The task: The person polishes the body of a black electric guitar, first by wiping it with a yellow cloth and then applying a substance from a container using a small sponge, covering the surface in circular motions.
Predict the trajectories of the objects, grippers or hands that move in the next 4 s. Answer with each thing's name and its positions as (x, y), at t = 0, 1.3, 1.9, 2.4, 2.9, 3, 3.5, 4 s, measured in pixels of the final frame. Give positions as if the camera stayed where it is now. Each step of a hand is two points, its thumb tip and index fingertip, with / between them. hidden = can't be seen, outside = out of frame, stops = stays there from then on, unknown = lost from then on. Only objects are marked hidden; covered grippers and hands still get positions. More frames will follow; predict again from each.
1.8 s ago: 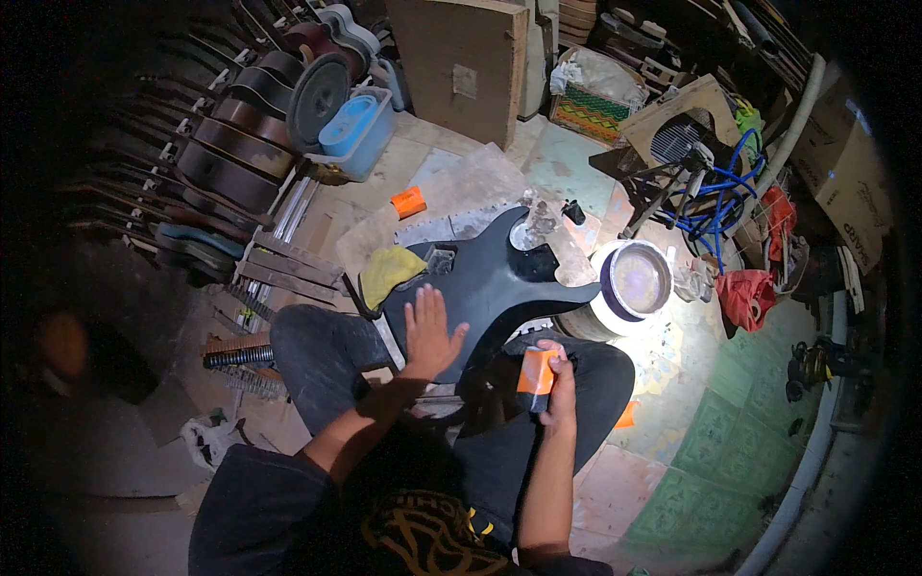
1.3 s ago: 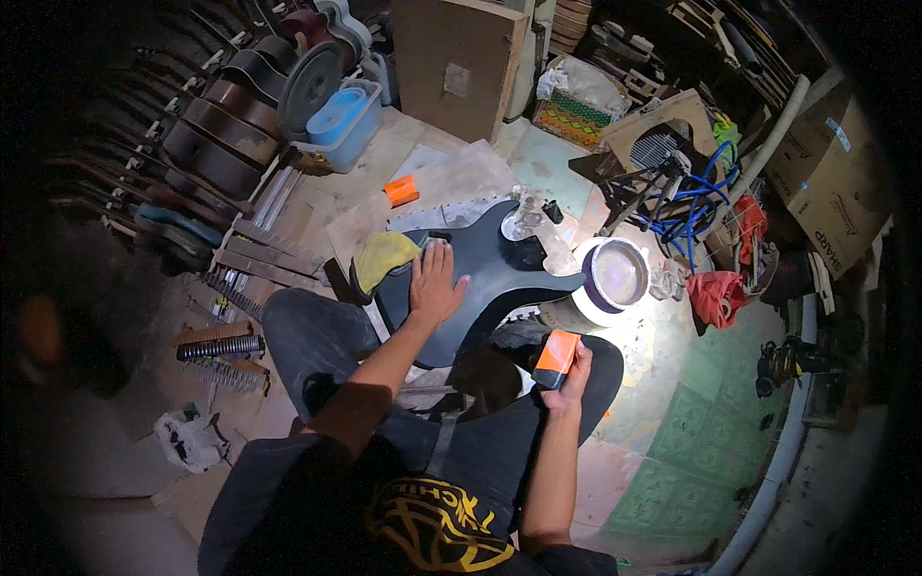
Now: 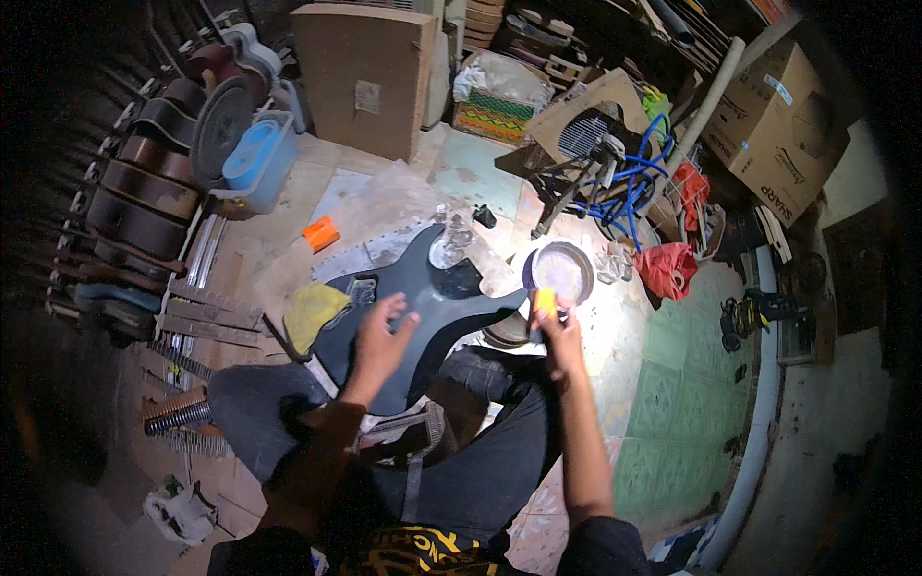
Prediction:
orange and black sanding sponge: (543, 310) (490, 284) (473, 317) (446, 286) (472, 324) (465, 309) (460, 297) (487, 310)
left hand: (415, 321)/(399, 296) (354, 364)/(313, 367) (352, 300)/(309, 290) (403, 282)/(370, 250) stops
right hand: (534, 316)/(545, 301) (482, 289)/(483, 270) (468, 326)/(479, 307) (453, 310)/(445, 287) (463, 333)/(460, 312) (459, 324)/(457, 303) (464, 321)/(459, 298) (483, 326)/(483, 302)

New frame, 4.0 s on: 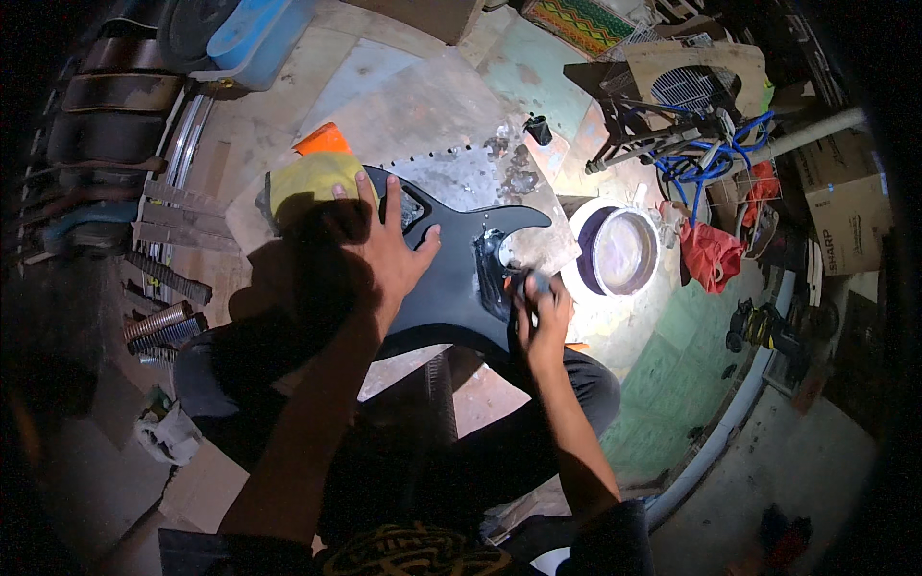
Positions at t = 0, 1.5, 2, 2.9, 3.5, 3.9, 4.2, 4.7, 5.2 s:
orange and black sanding sponge: (532, 285) (520, 316) (494, 272) (498, 287) (479, 308) (473, 301) (473, 307) (476, 250) (501, 297)
right hand: (520, 299)/(530, 276) (510, 330)/(507, 309) (498, 304)/(493, 278) (497, 301)/(496, 278) (481, 320)/(476, 299) (476, 314)/(470, 288) (473, 317)/(466, 292) (473, 284)/(473, 258) (494, 313)/(497, 290)

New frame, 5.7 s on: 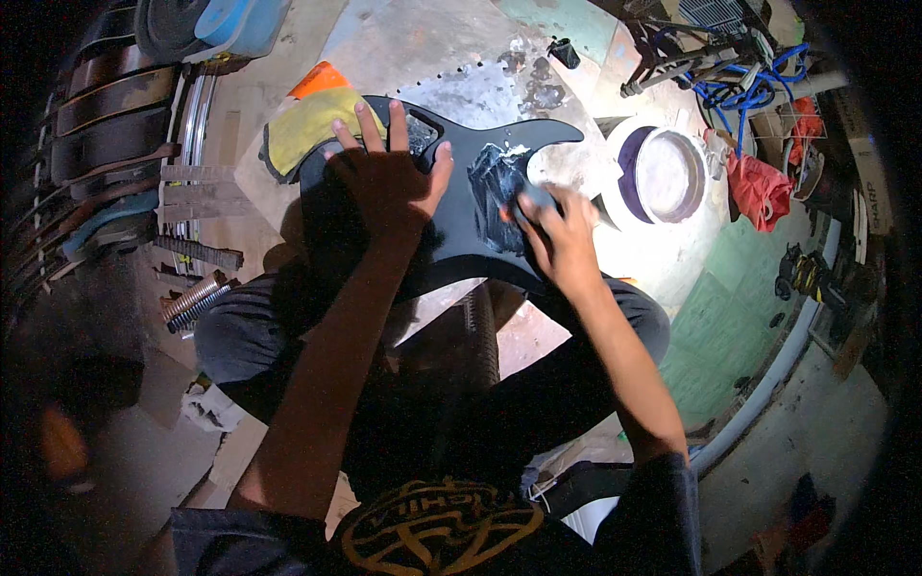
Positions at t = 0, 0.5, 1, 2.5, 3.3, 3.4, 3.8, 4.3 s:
orange and black sanding sponge: (529, 203) (501, 163) (538, 224) (526, 165) (520, 164) (528, 225) (537, 217) (527, 189)
right hand: (521, 218)/(517, 193) (509, 202)/(504, 177) (534, 234)/(533, 212) (531, 197)/(529, 169) (525, 202)/(519, 172) (532, 233)/(526, 205) (532, 228)/(532, 205) (532, 223)/(530, 195)

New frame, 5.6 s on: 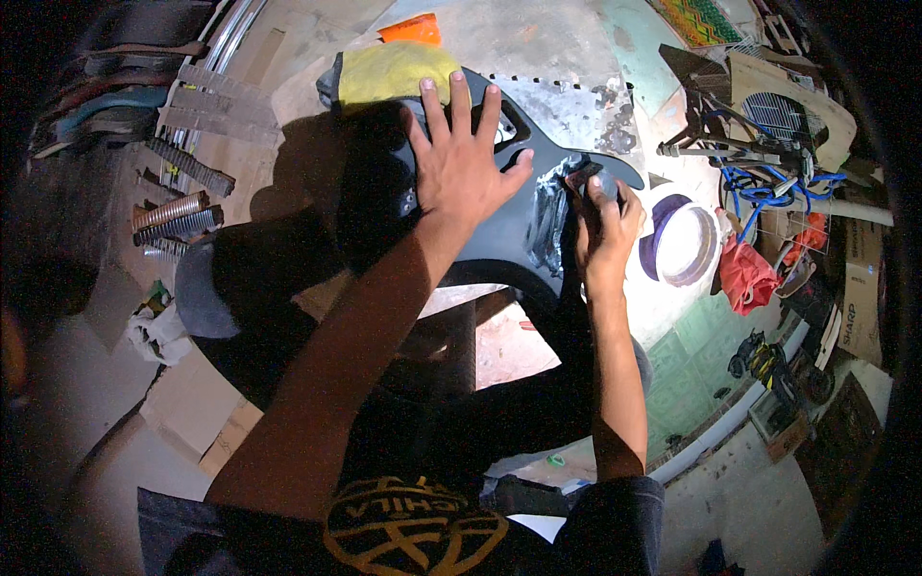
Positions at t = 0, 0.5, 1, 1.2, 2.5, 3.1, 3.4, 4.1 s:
yellow cloth: (392, 75) (392, 75) (392, 75) (392, 75) (327, 88) (436, 168) (479, 170) (576, 223)
orange and black sanding sponge: (592, 183) (578, 253) (594, 193) (575, 251) (588, 289) (586, 285) (581, 281) (594, 296)
left hand: (525, 154)/(494, 87) (524, 154)/(493, 87) (524, 152)/(494, 85) (522, 153)/(492, 87) (297, 76)/(272, 76) (376, 94)/(361, 80) (476, 201)/(474, 144) (557, 250)/(587, 225)
right hand: (580, 224)/(591, 194) (574, 261)/(579, 238) (587, 228)/(595, 198) (570, 260)/(577, 235) (606, 293)/(604, 273) (607, 287)/(604, 272) (600, 284)/(597, 266) (613, 305)/(607, 287)

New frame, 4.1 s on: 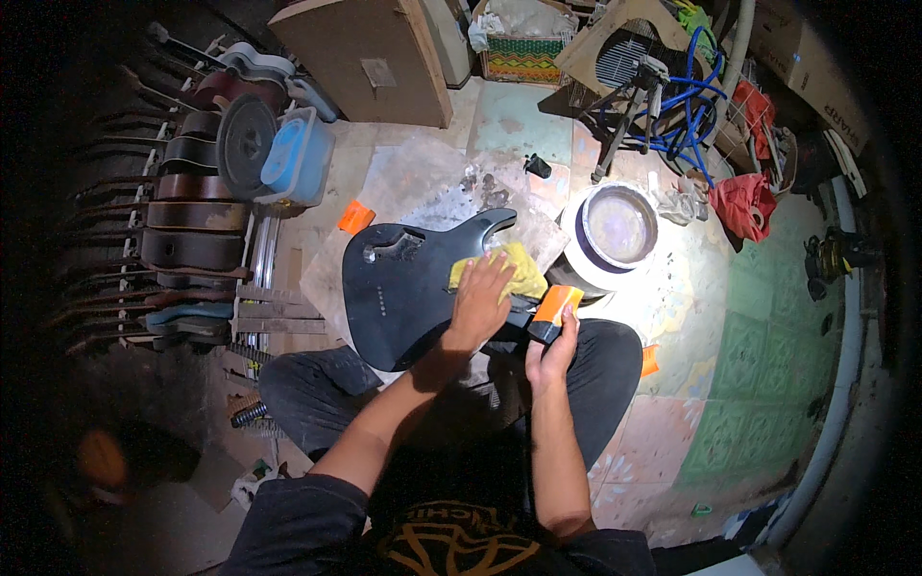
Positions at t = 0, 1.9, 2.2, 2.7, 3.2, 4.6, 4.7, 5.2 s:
yellow cloth: (501, 272) (453, 301) (480, 249) (485, 228) (524, 283) (395, 318) stops
orange and black sanding sponge: (553, 312) (587, 304) (586, 307) (577, 308) (573, 302) (525, 303) (471, 338) hidden
left hand: (508, 300)/(514, 269) (452, 327)/(454, 295) (474, 278)/(478, 242) (481, 257)/(484, 221) (520, 309)/(518, 282) (457, 213)/(428, 188) (465, 233)/(439, 203) (426, 188)/(398, 168)
right hand: (570, 308)/(562, 300) (611, 299)/(593, 280) (609, 302)/(591, 286) (597, 301)/(582, 287) (588, 296)/(580, 284) (520, 308)/(530, 295) (477, 333)/(487, 305) (428, 385)/(449, 330)

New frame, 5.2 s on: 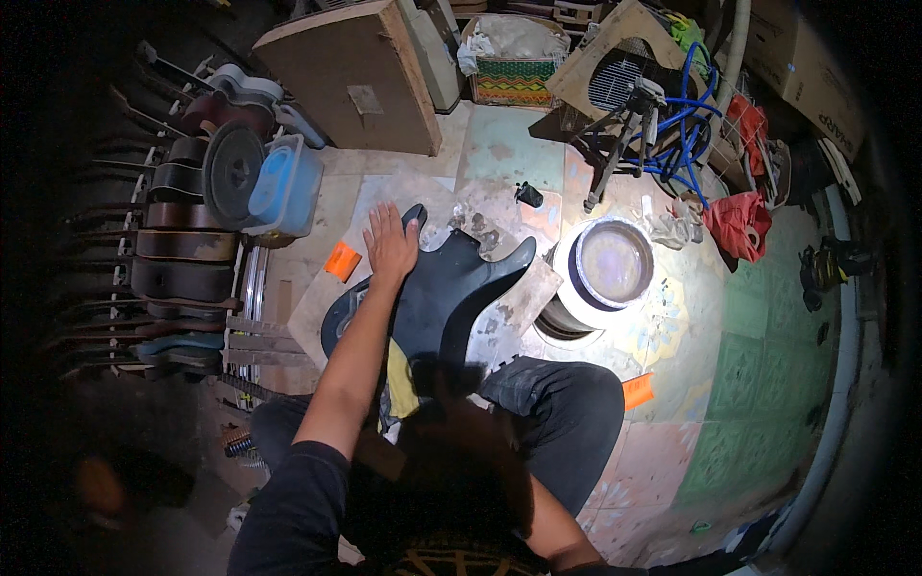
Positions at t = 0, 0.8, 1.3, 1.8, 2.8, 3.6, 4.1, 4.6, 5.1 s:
yellow cloth: (393, 377) (393, 377) (393, 377) (393, 377) (393, 377) (393, 377) (393, 377) (393, 377) (398, 357)
orange and black sanding sponge: hidden hidden hidden hidden hidden hidden hidden (459, 406) (561, 269)
left hand: (418, 227)/(389, 205) (512, 292)/(491, 251) (412, 245)/(373, 239) (486, 255)/(458, 228) (502, 304)/(469, 261) (474, 252)/(442, 219) (494, 242)/(471, 209) (481, 341)/(477, 316) (440, 402)/(421, 368)
right hand: (422, 431)/(442, 375) (427, 435)/(441, 384) (427, 432)/(440, 378) (436, 434)/(449, 386) (456, 425)/(450, 376) (461, 426)/(447, 377) (450, 423)/(448, 399) (444, 420)/(451, 381) (546, 261)/(538, 266)

